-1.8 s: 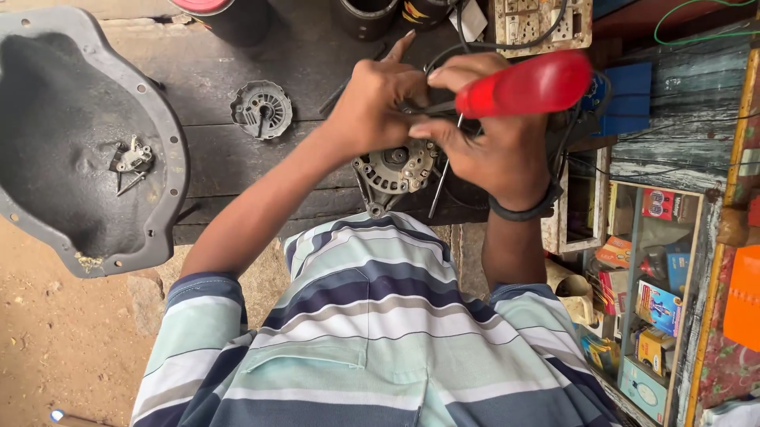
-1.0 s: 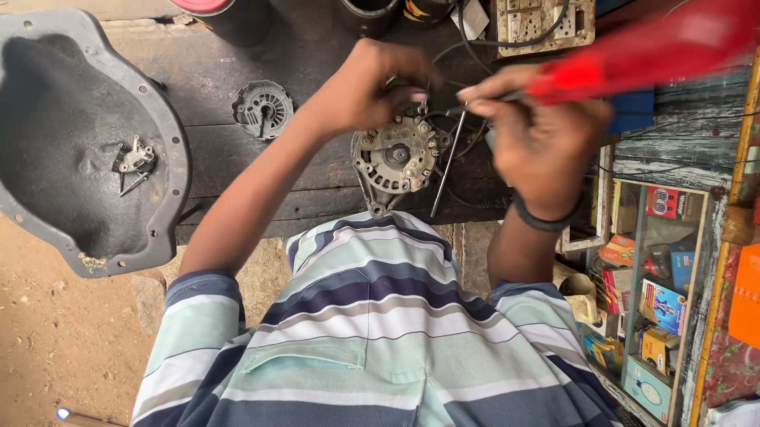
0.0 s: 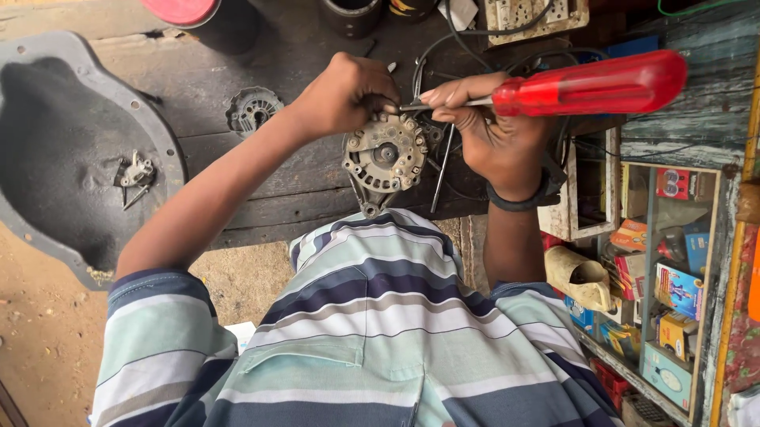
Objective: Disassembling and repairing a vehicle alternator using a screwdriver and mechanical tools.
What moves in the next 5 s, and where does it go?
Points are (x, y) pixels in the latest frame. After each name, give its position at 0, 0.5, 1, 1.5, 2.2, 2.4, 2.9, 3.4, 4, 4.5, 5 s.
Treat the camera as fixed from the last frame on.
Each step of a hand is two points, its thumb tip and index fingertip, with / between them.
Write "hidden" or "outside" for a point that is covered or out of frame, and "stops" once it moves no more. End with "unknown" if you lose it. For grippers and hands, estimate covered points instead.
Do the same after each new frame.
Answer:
red-handled screwdriver: (546, 94) (522, 88) (508, 81) (467, 53) (474, 67) (503, 45) (501, 50) (517, 47) (554, 76) (639, 182) (622, 164)
metal alternator: (386, 157) (384, 154) (383, 154) (376, 153) (380, 156) (378, 158) (377, 158) (380, 154) (377, 156) (373, 159) (369, 160)
left hand: (380, 110)/(395, 100) (384, 105)/(395, 101) (389, 106)/(400, 101) (403, 116)/(392, 83) (401, 120)/(413, 98) (410, 123)/(411, 91) (407, 124)/(397, 91) (409, 125)/(396, 81) (379, 114)/(394, 107) (381, 111)/(392, 105) (372, 105)/(381, 97)
right hand: (441, 105)/(456, 99) (421, 103)/(434, 100) (417, 95)/(429, 95) (394, 101)/(414, 68) (414, 91)/(416, 75) (398, 97)/(425, 72) (402, 88)/(427, 68) (409, 85)/(429, 71) (441, 99)/(451, 88) (537, 140)/(581, 137) (524, 140)/(574, 125)

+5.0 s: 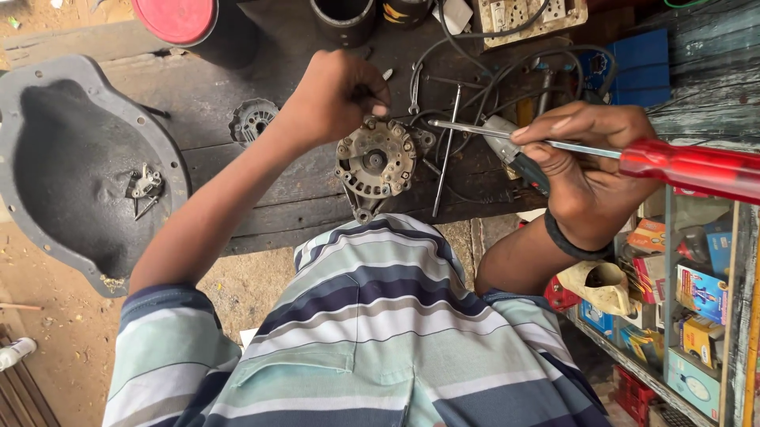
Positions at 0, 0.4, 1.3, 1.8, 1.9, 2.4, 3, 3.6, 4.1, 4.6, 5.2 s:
red-handled screwdriver: (629, 158) (610, 95) (565, 118) (462, 77) (447, 83) (446, 37) (334, 119) (275, 219) (203, 201) (478, 158) (460, 146)
metal alternator: (376, 163) (378, 165) (378, 177) (378, 177) (378, 177) (378, 177) (378, 177) (378, 177) (378, 177) (378, 177) (437, 79)
small metal screw: hidden hidden hidden hidden hidden hidden hidden (269, 163) (222, 182) hidden hidden
left hand: (377, 108)/(385, 99) (382, 112)/(381, 106) (280, 79)/(297, 93) (463, 73)/(462, 74) (483, 52)/(464, 75) outside/(455, 13) (242, 70)/(296, 68) (212, 169)/(257, 152) (119, 178)/(163, 162) (133, 145)/(127, 140) (429, 106)/(453, 26)
right hand: (527, 137)/(578, 120) (521, 100)/(536, 78) (546, 129)/(547, 131) (474, 118)/(467, 103) (481, 114)/(476, 91) (541, 78)/(544, 75) (551, 71)/(542, 70) (267, 193)/(262, 182) (282, 243)/(263, 230) (410, 217)/(403, 212) (449, 188)/(446, 194)

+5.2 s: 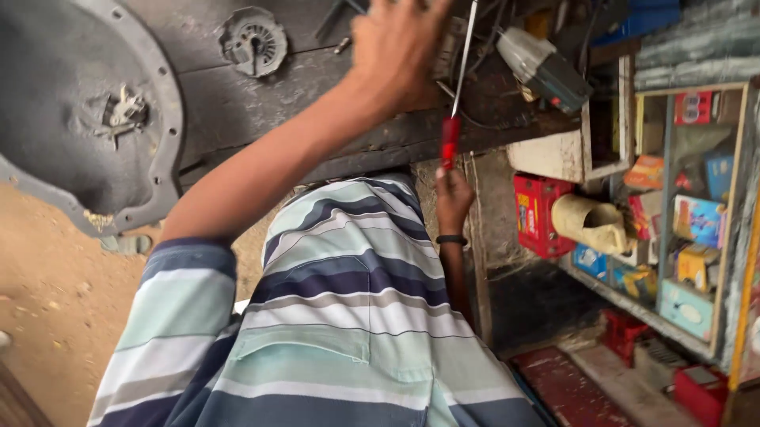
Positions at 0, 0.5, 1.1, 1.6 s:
red-handled screwdriver: (452, 125) (396, 157) (390, 139) (383, 147)
metal alternator: (427, 53) (399, 61) (386, 73) (384, 79)
left hand: (419, 87)/outside (389, 81)/outside (379, 105)/(409, 15) (372, 105)/(406, 25)
right hand: (441, 171)/(437, 177) (412, 170)/(411, 156) (412, 153)/(404, 136) (403, 160)/(398, 143)

